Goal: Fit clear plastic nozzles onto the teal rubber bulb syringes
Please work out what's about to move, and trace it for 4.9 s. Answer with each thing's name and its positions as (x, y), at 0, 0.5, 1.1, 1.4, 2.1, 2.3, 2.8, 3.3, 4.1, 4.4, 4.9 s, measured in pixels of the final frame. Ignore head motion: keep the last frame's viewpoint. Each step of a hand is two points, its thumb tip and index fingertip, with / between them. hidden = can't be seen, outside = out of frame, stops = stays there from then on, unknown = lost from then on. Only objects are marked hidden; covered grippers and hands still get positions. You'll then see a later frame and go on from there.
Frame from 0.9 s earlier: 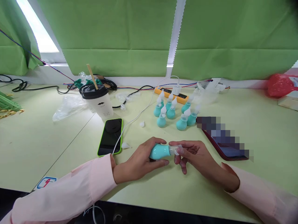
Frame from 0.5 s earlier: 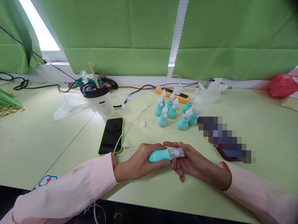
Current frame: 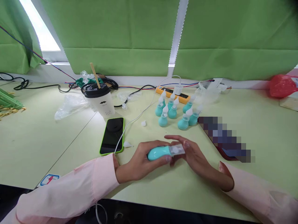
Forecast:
teal bulb syringe with clear neck: (160, 152) (128, 117) (147, 141) (155, 151) (156, 161) (157, 162) (159, 166) (159, 168) (159, 169) (158, 169) (158, 167)
translucent white nozzle tip: (144, 123) (153, 133) (168, 148) (176, 142) (173, 153) (173, 156) (174, 161) (174, 164) stops
left hand: (168, 156)/(170, 147) (135, 116)/(133, 109) (159, 144)/(157, 137) (165, 154)/(163, 149) (169, 162)/(170, 160) (170, 163)/(171, 160) (171, 170)/(172, 160) (172, 173)/(172, 165) (171, 177)/(174, 164) (173, 178)/(177, 161) (174, 178)/(177, 164)
right hand: (182, 140)/(166, 139) (146, 130)/(137, 125) (171, 153)/(166, 154) (176, 146)/(176, 137) (174, 158)/(176, 153) (175, 162)/(176, 156) (177, 168)/(177, 163) (176, 172)/(175, 164) (174, 170)/(176, 170) (174, 169)/(174, 173) (176, 169)/(173, 169)

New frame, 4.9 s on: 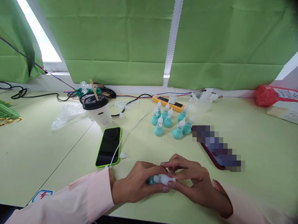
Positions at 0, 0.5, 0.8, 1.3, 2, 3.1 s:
teal bulb syringe with clear neck: (153, 179) (150, 177) (152, 177) (170, 161) (169, 162) hidden
translucent white nozzle tip: (166, 179) (160, 175) (168, 173) (178, 155) (175, 154) hidden
left hand: (168, 191)/(171, 176) (165, 183)/(165, 173) (162, 182)/(158, 171) (136, 159)/(138, 155) (126, 123)/(131, 121) (181, 160)/(167, 160)
right hand: (169, 182)/(166, 182) (167, 177)/(161, 174) (161, 181)/(160, 174) (173, 158)/(172, 154) (174, 157)/(165, 148) (163, 169)/(165, 168)

